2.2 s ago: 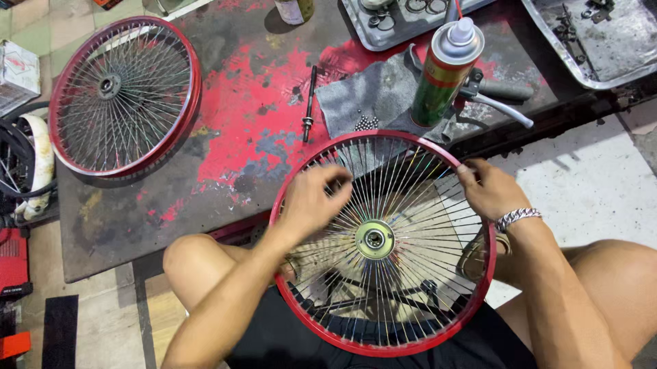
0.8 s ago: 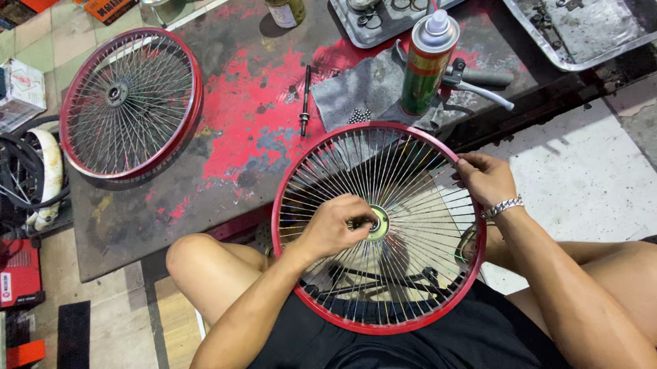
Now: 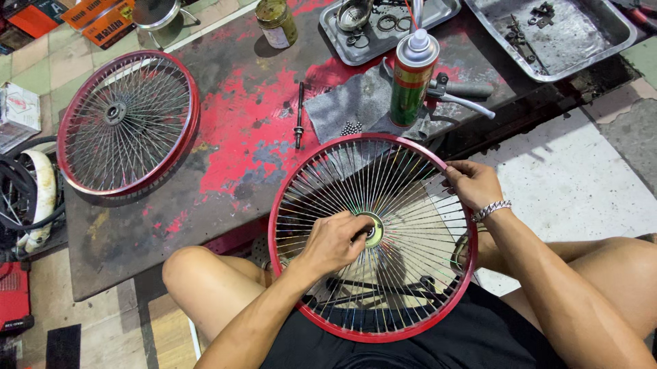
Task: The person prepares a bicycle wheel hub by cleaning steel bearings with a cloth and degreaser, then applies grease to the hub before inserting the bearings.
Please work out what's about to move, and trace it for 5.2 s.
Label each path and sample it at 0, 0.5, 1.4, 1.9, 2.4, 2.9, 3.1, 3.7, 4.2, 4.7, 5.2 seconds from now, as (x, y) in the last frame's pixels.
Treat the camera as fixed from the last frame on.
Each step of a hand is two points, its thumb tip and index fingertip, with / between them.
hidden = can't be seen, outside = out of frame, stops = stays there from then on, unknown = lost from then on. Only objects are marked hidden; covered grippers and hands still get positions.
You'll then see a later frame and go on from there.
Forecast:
red-rimmed spoked wheel with brass-coloured hub: (368, 231) (366, 231) (364, 234) (366, 232) (368, 232) (367, 231) (368, 230) (366, 234) (364, 236) (366, 237) (358, 244)
left hand: (364, 237)/(369, 223) (365, 238)/(371, 226) (339, 123)/(339, 121) (361, 228)/(361, 218) (372, 236)/(369, 229) (372, 238)/(372, 229) (373, 243)/(374, 231) (368, 275)/(336, 237) (328, 259)/(340, 212) (329, 255)/(347, 217) (318, 236)/(355, 216)
right hand: (448, 167)/(445, 165) (447, 168)/(444, 166) (446, 171)/(445, 167) (446, 169)/(444, 166) (449, 171)/(447, 166) (448, 171)/(448, 167) (449, 171)/(448, 167) (408, 228)/(388, 202) (404, 276)/(409, 242) (395, 276)/(409, 253) (367, 310)/(381, 272)

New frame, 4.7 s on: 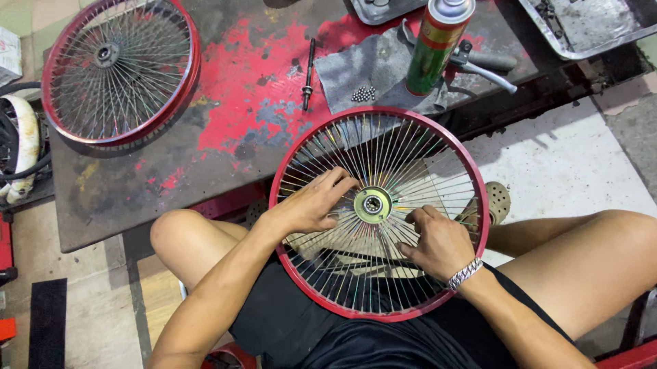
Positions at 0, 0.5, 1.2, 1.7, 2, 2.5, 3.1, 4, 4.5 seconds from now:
left hand: (333, 221)/(355, 183) (323, 201)/(364, 182) (347, 102)/(348, 93) (347, 103)/(342, 85) (364, 123)/(360, 116) (378, 208)/(375, 199) (377, 209)/(377, 200) (347, 97)/(353, 88) (350, 96)/(347, 81)
right hand: (399, 245)/(414, 223) (370, 276)/(385, 241) (396, 241)/(402, 231) (407, 193)/(404, 181) (407, 188)/(408, 178) stops

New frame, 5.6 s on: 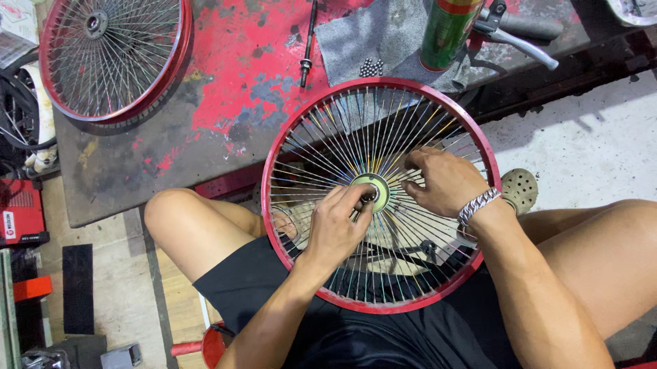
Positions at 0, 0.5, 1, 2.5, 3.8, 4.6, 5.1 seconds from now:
red-rimmed spoked wheel with brass-coloured hub: (370, 194) (371, 192) (369, 197) (373, 196) (371, 172) (378, 199) (378, 199)
glass jar of yellow grease: outside outside outside outside outside outside (319, 65)
left hand: (371, 206)/(370, 190) (375, 207)/(373, 192) (358, 150)/(354, 138) (370, 199)/(370, 185) (360, 150)/(358, 139) outside (331, 107)/(272, 1)
right hand: (405, 187)/(411, 166) (406, 186)/(410, 167) (407, 186)/(409, 168) (407, 183)/(411, 167) (382, 172)/(386, 163) unknown

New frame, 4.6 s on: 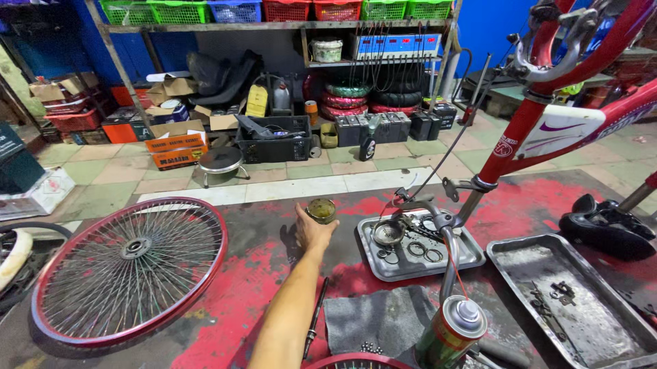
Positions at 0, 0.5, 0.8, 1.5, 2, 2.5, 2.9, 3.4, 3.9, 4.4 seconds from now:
glass jar of yellow grease: (321, 214) outside outside outside outside outside outside outside outside outside
left hand: (337, 223)/(294, 205) outside/(343, 318) outside outside outside outside outside outside outside outside

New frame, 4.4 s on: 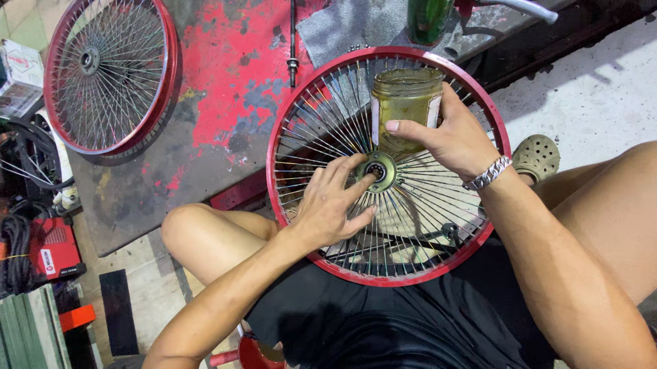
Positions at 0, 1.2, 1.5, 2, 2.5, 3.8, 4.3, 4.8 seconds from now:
glass jar of yellow grease: (407, 110) (405, 101) (388, 124) (386, 131) (379, 148) (376, 155) (367, 157) (378, 138)
left hand: (373, 211)/(373, 176) (369, 212)/(366, 181) (344, 185)/(330, 148) (387, 189)/(358, 128) (401, 196)/(327, 128) (376, 171)/(368, 158) (357, 166)/(368, 151) (331, 154)/(354, 137)
right hand: (393, 128)/(413, 85) (387, 145)/(425, 65) (376, 163)/(401, 75) (377, 165)/(397, 83) (366, 187)/(398, 99) (371, 157)/(395, 127) (358, 162)/(376, 147) (359, 151)/(401, 110)

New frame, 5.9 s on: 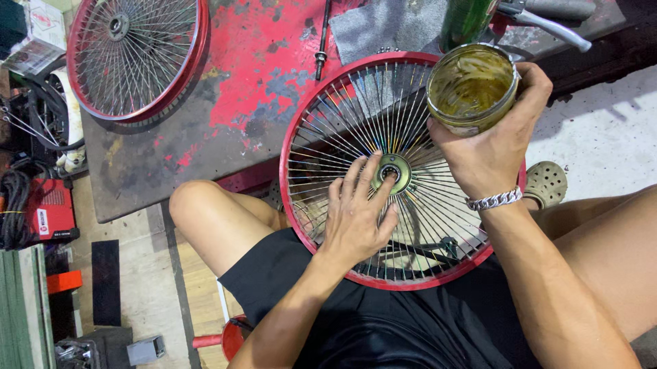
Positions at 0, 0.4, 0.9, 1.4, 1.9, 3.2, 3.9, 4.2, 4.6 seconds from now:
glass jar of yellow grease: (471, 90) (471, 92) (470, 90) (469, 91) (467, 93) (462, 97) (440, 110) (418, 129) (407, 136)
left hand: (394, 209)/(391, 177) (397, 207)/(394, 186) (397, 210)/(395, 180) (388, 209)/(389, 177) (382, 209)/(389, 178) (394, 211)/(393, 180) (352, 192)/(361, 162) (367, 191)/(379, 140) (398, 206)/(386, 156)
right hand: (441, 122)/(511, 77) (436, 122)/(512, 78) (436, 121)/(514, 75) (436, 123)/(512, 76) (433, 124)/(510, 77) (429, 130)/(502, 78) (410, 141)/(477, 78) (393, 156)/(442, 88) (394, 155)/(429, 95)

